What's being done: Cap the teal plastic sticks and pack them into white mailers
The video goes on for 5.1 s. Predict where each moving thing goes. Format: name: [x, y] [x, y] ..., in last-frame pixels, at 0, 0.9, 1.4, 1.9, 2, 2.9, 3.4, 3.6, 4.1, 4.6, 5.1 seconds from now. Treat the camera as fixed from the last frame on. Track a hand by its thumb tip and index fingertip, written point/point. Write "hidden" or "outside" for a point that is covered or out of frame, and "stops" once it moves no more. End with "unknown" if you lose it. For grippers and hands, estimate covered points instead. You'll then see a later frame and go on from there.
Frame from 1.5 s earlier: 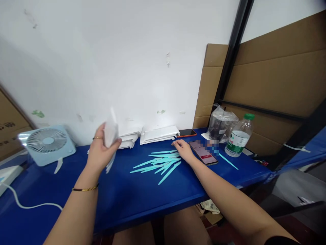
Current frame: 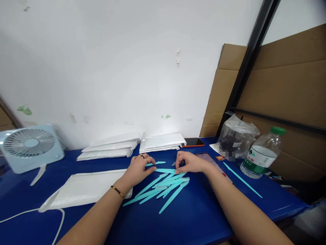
teal plastic stick: [165, 171] [163, 169] [155, 165] hidden hidden hidden hidden hidden hidden hidden hidden
teal plastic stick: hidden hidden hidden hidden hidden [164, 172] [161, 168] [161, 166] hidden hidden hidden
left hand: [156, 168]/[155, 164] [158, 170]/[156, 172] [148, 161]/[148, 162] [160, 173]/[158, 161] [159, 173]/[158, 162] [152, 170]/[151, 172] [158, 165]/[156, 171] [155, 164]/[152, 171] [155, 169]/[155, 170] [153, 168]/[151, 169] [162, 174]/[160, 177]
right hand: [177, 173]/[177, 169] [177, 172]/[178, 169] [183, 157]/[181, 155] [185, 156]/[175, 147] [186, 156]/[174, 150] [178, 171]/[178, 169] [168, 169]/[169, 168] [174, 165]/[175, 165] [185, 178]/[183, 172] [181, 162]/[182, 162] [189, 174]/[187, 172]

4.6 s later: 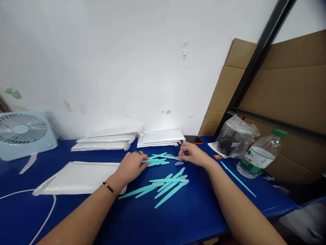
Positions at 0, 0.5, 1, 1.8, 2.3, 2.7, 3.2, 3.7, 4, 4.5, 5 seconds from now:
teal plastic stick: hidden [172, 175] [157, 164] hidden hidden hidden hidden hidden hidden hidden hidden
teal plastic stick: [152, 186] [152, 186] [152, 186] [157, 165] hidden hidden hidden hidden hidden hidden hidden
teal plastic stick: [138, 191] [138, 191] [138, 191] [138, 191] [157, 176] hidden hidden hidden hidden hidden hidden
teal plastic stick: [171, 193] [171, 193] [171, 193] [171, 193] [171, 193] [171, 193] [160, 174] [154, 170] hidden hidden hidden
teal plastic stick: hidden [171, 187] [171, 187] [171, 187] [171, 187] [171, 187] [171, 187] [171, 187] [162, 194] [156, 171] hidden
teal plastic stick: hidden [172, 186] [172, 186] [172, 186] [172, 186] [172, 186] [172, 186] [172, 186] [172, 186] [172, 186] [160, 176]
left hand: [150, 163]/[148, 164] [160, 170]/[158, 172] [153, 161]/[150, 168] [152, 170]/[148, 168] [153, 176]/[151, 178] [160, 176]/[157, 174] [156, 174]/[154, 177] [153, 170]/[152, 168] [165, 184]/[160, 184] [162, 186]/[159, 179] [157, 177]/[153, 179]
right hand: [179, 159]/[181, 159] [187, 171]/[185, 169] [177, 163]/[178, 160] [178, 164]/[177, 163] [165, 176]/[165, 174] [182, 175]/[181, 171] [177, 171]/[178, 171] [178, 171]/[177, 166] [180, 188]/[178, 185] [179, 174]/[180, 172] [183, 180]/[183, 178]

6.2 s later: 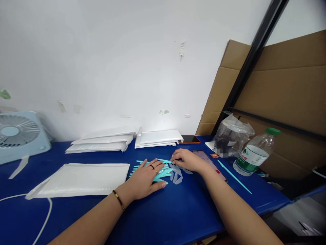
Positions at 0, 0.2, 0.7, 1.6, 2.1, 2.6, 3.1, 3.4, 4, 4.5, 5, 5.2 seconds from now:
teal plastic stick: hidden hidden hidden [158, 171] [156, 171] [153, 187] [152, 192] stops
teal plastic stick: hidden hidden hidden hidden hidden hidden [154, 171] [154, 173] [157, 164] [158, 168] [151, 186] [151, 186]
clear plastic cap: hidden hidden hidden hidden hidden hidden [171, 175] [171, 170] [168, 163] [166, 167] [165, 189] [165, 189]
clear plastic cap: hidden hidden hidden hidden hidden hidden hidden hidden [178, 186] [178, 186] [175, 181] [174, 172]
left hand: [165, 184]/[168, 165] [165, 185]/[168, 165] [166, 186]/[168, 166] [154, 170]/[153, 172] [154, 168]/[152, 169] [152, 185]/[149, 185] [152, 173]/[151, 172] [151, 174]/[150, 175] [151, 169]/[150, 172] [154, 171]/[152, 173] [149, 170]/[150, 169] [150, 172]/[148, 173]
right hand: [175, 161]/[171, 162] [171, 158]/[167, 158] [168, 158]/[163, 159] [178, 164]/[179, 162] [178, 171]/[177, 168] [173, 181]/[171, 180] [173, 180]/[170, 174] [176, 175]/[168, 174] [171, 165]/[172, 164] [168, 169]/[168, 168] [178, 185]/[177, 180] [177, 177]/[178, 174]

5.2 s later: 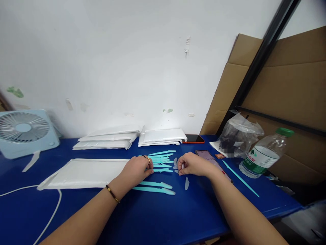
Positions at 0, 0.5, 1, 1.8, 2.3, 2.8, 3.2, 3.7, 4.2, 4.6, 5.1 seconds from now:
teal plastic stick: [158, 170] [160, 173] [160, 174] [161, 173] [161, 182] stops
teal plastic stick: hidden hidden hidden hidden [158, 175] [158, 169] [162, 162] [162, 168] [156, 176] hidden hidden
teal plastic stick: hidden hidden hidden hidden hidden hidden hidden hidden [160, 168] [162, 175] [160, 175]
clear plastic cap: [177, 171] [176, 172] [176, 171] [174, 172] [174, 183] [174, 183] [174, 183] [174, 183] hidden hidden hidden
clear plastic cap: [187, 184] [187, 184] [187, 184] [187, 184] [187, 183] [181, 161] [175, 156] [172, 164] [169, 172] hidden hidden
left hand: [153, 171]/[152, 171] [154, 172]/[152, 173] [155, 174]/[152, 174] [157, 174]/[154, 173] [155, 175]/[154, 172] [150, 170]/[150, 174] [155, 166]/[155, 169] [157, 170]/[155, 174] [153, 168]/[154, 169] [155, 172]/[156, 171] [150, 161]/[149, 164]
right hand: [181, 176]/[181, 174] [182, 176]/[182, 174] [183, 175]/[181, 174] [179, 176]/[178, 174] [192, 188]/[185, 185] [184, 167]/[182, 164] [177, 154]/[182, 153] [174, 166]/[175, 165] [177, 167]/[175, 168] [177, 165]/[174, 165] [182, 163]/[179, 164]

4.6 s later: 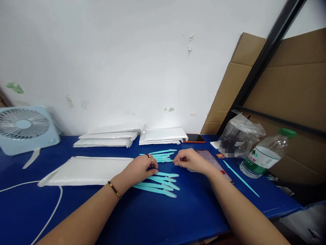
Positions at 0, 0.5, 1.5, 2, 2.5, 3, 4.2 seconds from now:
teal plastic stick: hidden [158, 160] [160, 159] [160, 171] [160, 171] [160, 171] hidden
left hand: [156, 170]/[156, 170] [150, 160]/[149, 163] [153, 159]/[153, 161] [152, 167]/[153, 167] stops
right hand: [177, 164]/[175, 164] [182, 162]/[180, 163] [174, 162]/[172, 163] [182, 158]/[177, 159] [179, 160]/[176, 158] [181, 160]/[179, 162] [177, 168]/[177, 167]

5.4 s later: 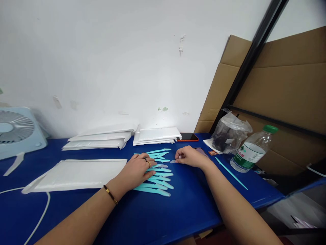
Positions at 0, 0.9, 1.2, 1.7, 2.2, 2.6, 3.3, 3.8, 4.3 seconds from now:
teal plastic stick: hidden hidden [156, 164] [154, 165] [158, 156] [155, 164] hidden hidden hidden
left hand: [156, 172]/[159, 167] [155, 169]/[158, 161] [154, 170]/[157, 167] [150, 165]/[153, 163] [152, 161]/[151, 156] [153, 164]/[154, 159] [147, 162]/[151, 161] [146, 163]/[145, 165] [148, 162]/[148, 160]
right hand: [178, 162]/[177, 162] [186, 149]/[184, 150] [183, 156]/[182, 155] [179, 159]/[177, 158] [172, 152]/[175, 151] [176, 149]/[176, 151] [173, 155]/[172, 155] [167, 159]/[169, 156] [167, 157]/[166, 155]

